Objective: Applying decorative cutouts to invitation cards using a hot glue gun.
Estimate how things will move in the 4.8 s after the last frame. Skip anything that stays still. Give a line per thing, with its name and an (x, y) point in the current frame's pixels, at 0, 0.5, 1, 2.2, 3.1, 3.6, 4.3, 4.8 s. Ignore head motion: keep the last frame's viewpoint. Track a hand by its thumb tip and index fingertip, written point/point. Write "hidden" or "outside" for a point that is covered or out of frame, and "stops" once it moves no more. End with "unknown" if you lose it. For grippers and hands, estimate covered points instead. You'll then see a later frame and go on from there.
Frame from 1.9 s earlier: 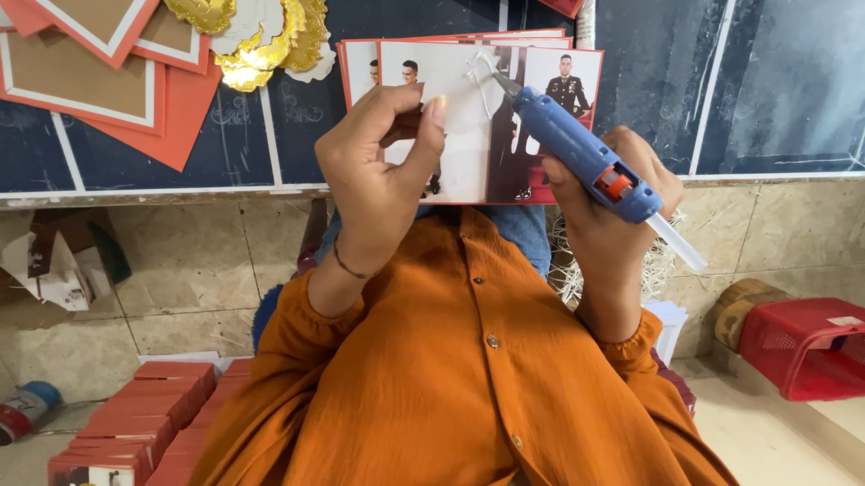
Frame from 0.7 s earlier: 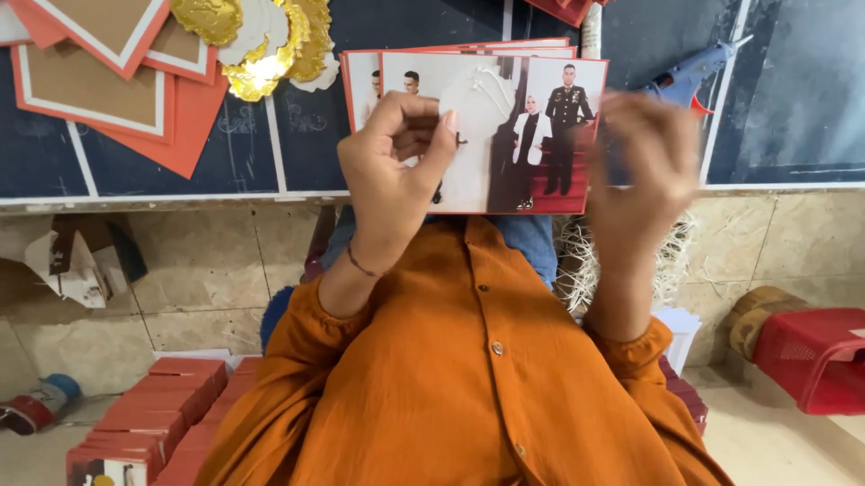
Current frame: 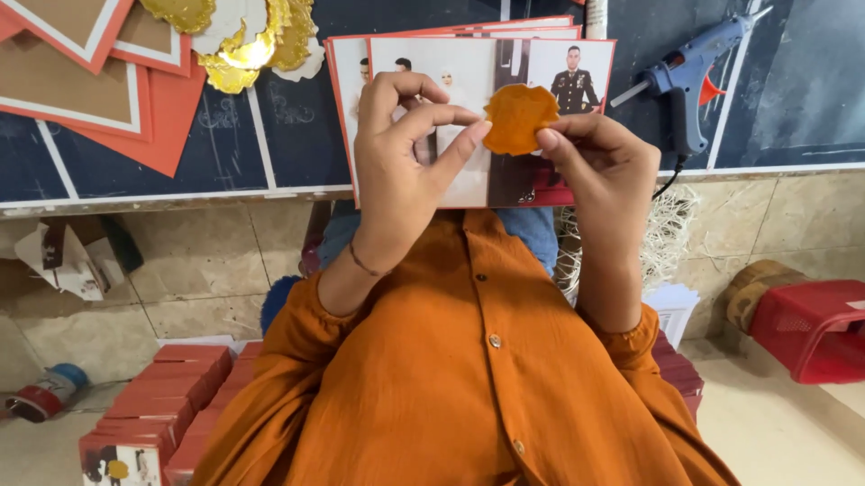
gold scalloped cutout with white back: (520, 119) (499, 126) (494, 127) (489, 129) (485, 128) (506, 128) (529, 128) hidden
red-bordered wedding photo invitation card: (489, 124) (489, 124) (489, 124) (489, 124) (489, 124) (489, 124) (527, 133) outside
left hand: (482, 121)/(473, 118) (472, 123)/(455, 134) (470, 125)/(451, 140) (467, 130)/(446, 145) (495, 106)/(445, 51) (602, 155)/(615, 24) outside (182, 17)/(189, 60)
right hand: (541, 131)/(545, 132) (515, 132)/(528, 141) (514, 132)/(527, 149) (509, 135)/(528, 151) (510, 132)/(509, 111) (626, 121)/(630, 107) (625, 142)/(633, 140) outside

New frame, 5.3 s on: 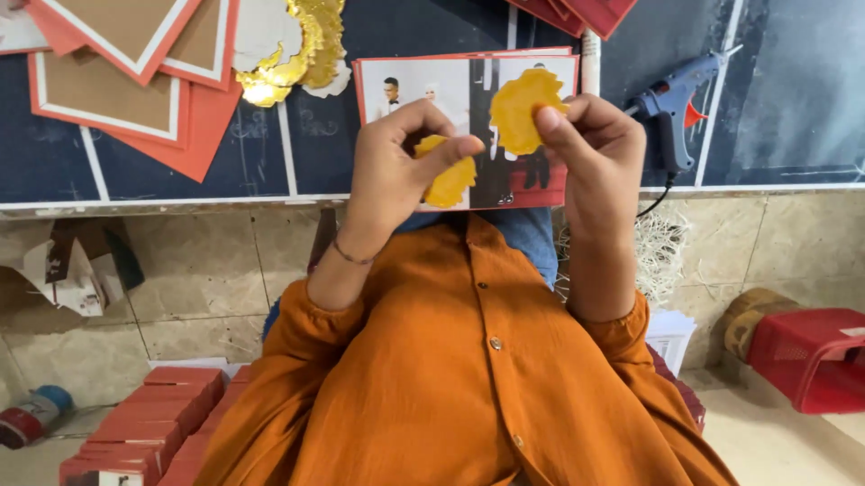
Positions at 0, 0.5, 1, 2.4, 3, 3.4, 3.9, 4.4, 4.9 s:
blue hot glue gun: (673, 94) (673, 94) (673, 94) (596, 175) (578, 190) (599, 165) (579, 184) (659, 87) (650, 90)
gold scalloped cutout with white back: (527, 111) (552, 106) (534, 113) (506, 127) (482, 102) (492, 115) (476, 102) (467, 94) (475, 102)
gold scalloped cutout with white back: (445, 170) (331, 92) (302, 80) stops
left hand: (476, 138)/(452, 151) (371, 64)/(340, 48) (528, 133)/(518, 123) (488, 134)/(479, 136) (462, 115)/(454, 118) (470, 123)/(461, 128) (456, 114)/(446, 113) (455, 114)/(445, 107) (489, 136)/(474, 118)
right hand: (539, 111)/(552, 136) (565, 107)/(575, 137) (521, 150)/(537, 142) (569, 188)/(588, 195) (554, 198)/(591, 223) (569, 177)/(611, 205) (561, 188)/(595, 211) (639, 133)/(681, 96) (498, 126)/(502, 126)

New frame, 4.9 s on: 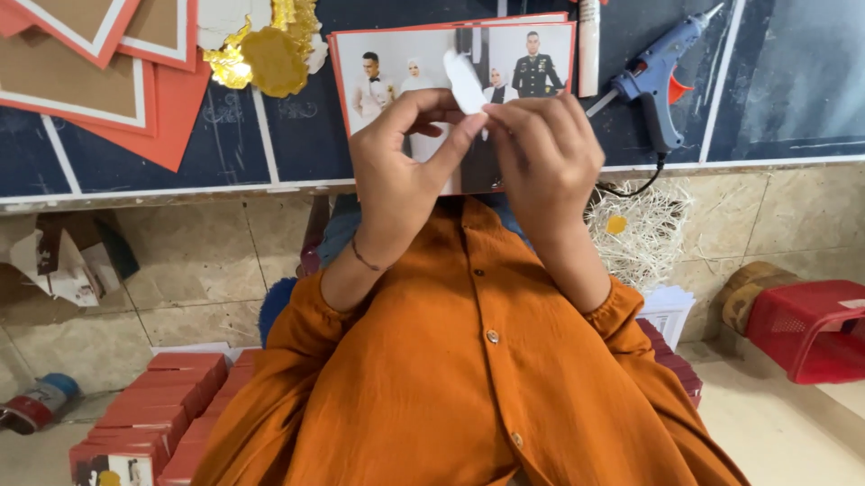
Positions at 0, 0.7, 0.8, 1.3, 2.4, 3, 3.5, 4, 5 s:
gold scalloped cutout with white back: (464, 82) (469, 107) (465, 108) (464, 110) (461, 114) (464, 111) (466, 108) (506, 113) hidden
gold scalloped cutout with white back: (276, 62) (276, 62) (276, 62) (276, 62) (276, 62) (276, 62) (262, 55) (267, 83) (488, 126)
red-bordered wedding photo invitation card: (456, 111) (456, 111) (456, 111) (456, 111) (456, 111) (456, 111) (464, 109) (507, 118) (612, 8)
left hand: (479, 119)/(462, 99) (443, 117)/(422, 130) (440, 119)/(420, 134) (439, 120)/(417, 134) (444, 128)/(404, 143) (558, 117)/(554, 4) (290, 19)/outside (263, 75)/(245, 78) (444, 110)/(450, 83)
right hand: (489, 108)/(493, 107) (489, 114)/(496, 119) (487, 115)/(495, 121) (483, 120)/(499, 131) (484, 126)/(504, 123) (610, 88)/(612, 77) (552, 123)/(569, 119) (612, 127)/(608, 132) (517, 128)/(522, 129)

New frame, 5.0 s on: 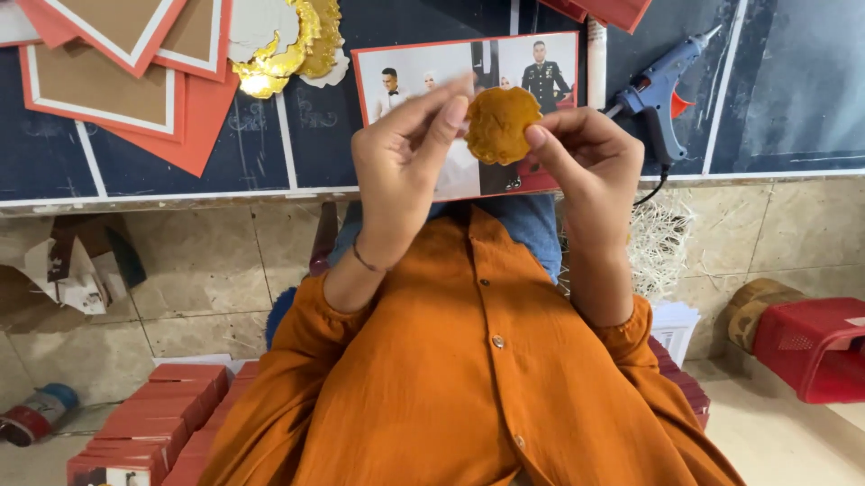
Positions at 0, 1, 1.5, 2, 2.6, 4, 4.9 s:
blue hot glue gun: (660, 84) (679, 76) (593, 171) (583, 168) (586, 171) (645, 77) (645, 77)
gold scalloped cutout with white back: (503, 126) (492, 111) (493, 121) (491, 120) (476, 105) (479, 102) (494, 112)
left hand: (462, 110)/(467, 86) (473, 121)/(469, 123) (475, 128)/(469, 131) (473, 126)/(469, 126) (458, 115)/(450, 115) (455, 113)/(453, 109) (461, 113)/(453, 107)
right hand: (529, 130)/(533, 132) (653, 129)/(685, 105) (569, 187)/(584, 179) (558, 180)/(585, 187) (562, 185)/(595, 197) (629, 111)/(671, 75) (515, 122)/(516, 130)

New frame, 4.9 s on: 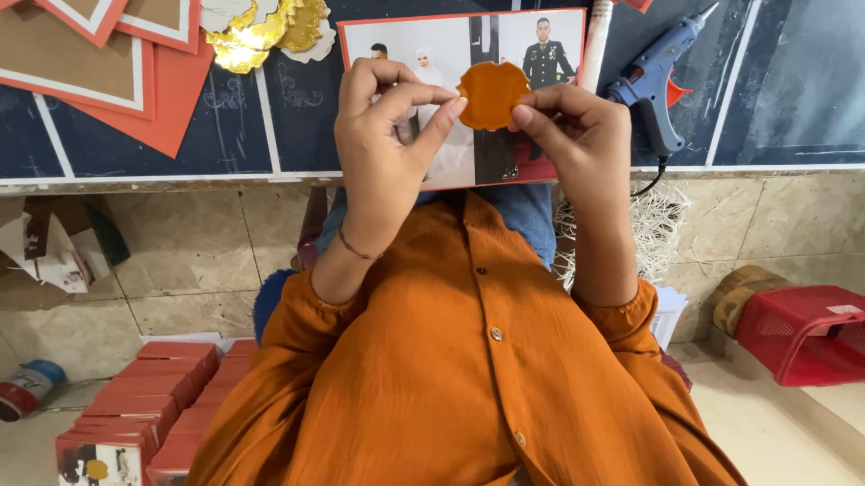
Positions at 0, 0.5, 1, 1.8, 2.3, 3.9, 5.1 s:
gold scalloped cutout with white back: (493, 96) (475, 104) (474, 104) (473, 104) (472, 105) (517, 121) hidden
red-bordered wedding photo invitation card: (469, 101) (469, 101) (469, 101) (469, 101) (469, 101) (519, 117) outside
left hand: (458, 97)/(449, 90) (450, 104)/(437, 118) (455, 104)/(436, 119) (453, 104)/(433, 121) (447, 104)/(428, 124) outside outside
right hand: (515, 107)/(516, 116) (498, 113)/(508, 119) (496, 113)/(513, 126) (495, 115)/(515, 129) (495, 117)/(514, 124) (604, 130)/(605, 137) (494, 60)/(495, 80)

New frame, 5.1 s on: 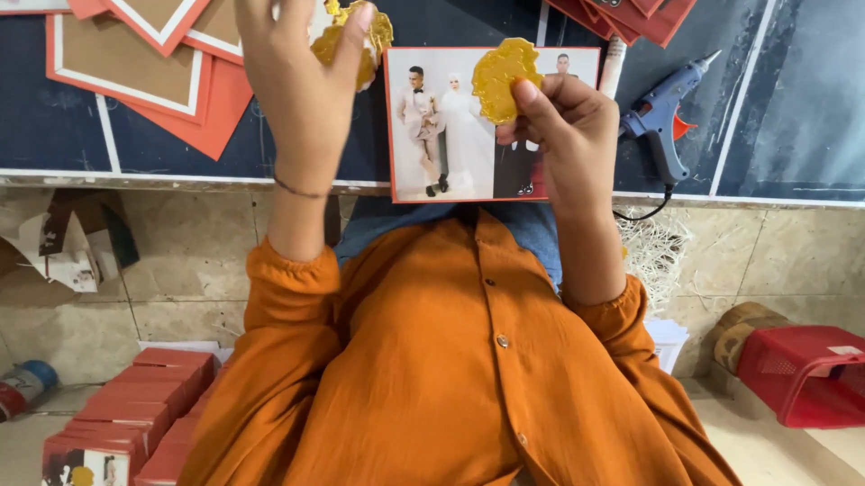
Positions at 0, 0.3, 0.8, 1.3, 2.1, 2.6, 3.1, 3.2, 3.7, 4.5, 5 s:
blue hot glue gun: (660, 107) (660, 107) (657, 107) (711, 150) (599, 165) (583, 182) (599, 160) (599, 155) (590, 177) (672, 101) (672, 101)
gold scalloped cutout with white back: (507, 80) (514, 94) (520, 103) (519, 113) (517, 116) (499, 94) (504, 106) (505, 106) (494, 94) (488, 92) (501, 98)
left hand: (366, 3)/(337, 17) (527, 118)/(514, 101) (499, 105)/(491, 118) (499, 115)/(489, 130) (500, 120)/(487, 133) (479, 103)/(467, 114) (488, 114)/(475, 123) (488, 114)/(476, 125) (475, 105)/(463, 113) (471, 107)/(461, 109) (507, 123)/(490, 125)
right hand: (520, 84)/(520, 102) (530, 104)/(530, 101) (640, 150)/(683, 121) (674, 189)/(649, 169) (572, 178)/(596, 193) (556, 187)/(592, 214) (570, 169)/(608, 200) (571, 166)/(609, 200) (562, 178)/(608, 217) (642, 118)/(692, 91) (507, 135)/(516, 137)

